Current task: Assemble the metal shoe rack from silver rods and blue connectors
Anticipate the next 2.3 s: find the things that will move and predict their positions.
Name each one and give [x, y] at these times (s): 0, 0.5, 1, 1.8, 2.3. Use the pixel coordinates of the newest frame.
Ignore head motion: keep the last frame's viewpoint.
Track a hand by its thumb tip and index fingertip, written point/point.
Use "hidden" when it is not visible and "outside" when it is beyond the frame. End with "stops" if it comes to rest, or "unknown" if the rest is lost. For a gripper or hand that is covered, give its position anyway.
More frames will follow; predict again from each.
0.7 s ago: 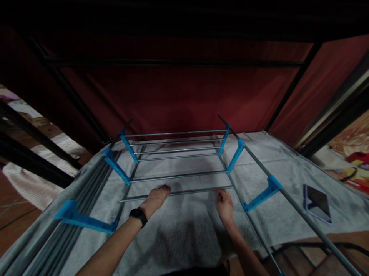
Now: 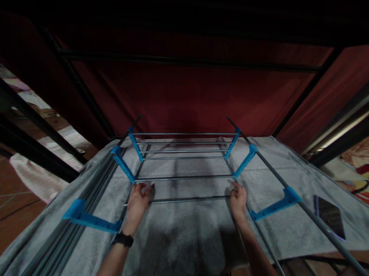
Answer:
left hand: [148, 188]/[147, 186] [135, 179]/[133, 181] [134, 175]/[133, 177] [134, 177]/[134, 179] [135, 184]/[124, 181]
right hand: [233, 192]/[232, 184] [235, 173]/[236, 172] [232, 167]/[232, 167] [233, 170]/[233, 169] [234, 181]/[236, 173]

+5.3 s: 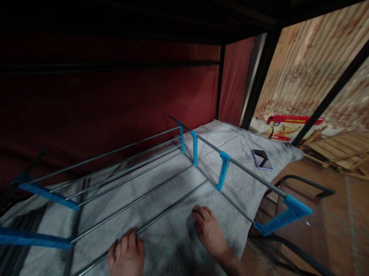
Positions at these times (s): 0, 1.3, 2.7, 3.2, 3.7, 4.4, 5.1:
right hand: [199, 222]/[189, 216] [207, 229]/[196, 227] [251, 230]/[243, 218] [254, 238]/[246, 230] unknown

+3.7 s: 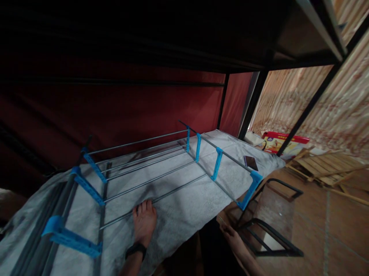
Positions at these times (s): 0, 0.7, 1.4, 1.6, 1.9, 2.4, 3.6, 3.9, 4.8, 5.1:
silver metal rod: [159, 199] [159, 199] [159, 199] [159, 199] [159, 199] [161, 201] [157, 174] [155, 171] [145, 162] [143, 161]
left hand: [151, 208]/[150, 202] [150, 210]/[150, 203] [147, 213]/[151, 205] [147, 214]/[151, 205] [146, 214]/[150, 206] [145, 215]/[154, 205] [155, 177]/[155, 174] [156, 172]/[156, 168] [154, 161]/[154, 157] [153, 158]/[153, 155]

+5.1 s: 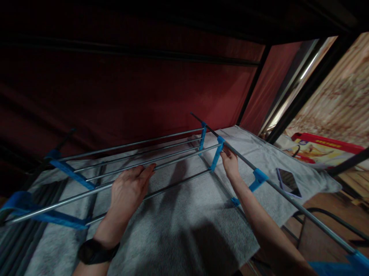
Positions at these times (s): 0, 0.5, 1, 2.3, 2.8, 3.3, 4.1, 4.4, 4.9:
silver metal rod: [138, 175] [136, 176] [139, 176] [159, 169] [158, 170] [160, 169] [161, 168] [163, 168] [164, 166]
metal shoe rack frame with blue connectors: [164, 175] [165, 176] [158, 179] [155, 187] stops
right hand: [220, 151]/[220, 144] [221, 152]/[219, 147] [220, 156]/[220, 148] [166, 170]/[158, 167] [168, 169]/[157, 166] [169, 168]/[159, 165] [47, 217]/[45, 212] [35, 218]/[41, 213] [41, 215]/[44, 214]

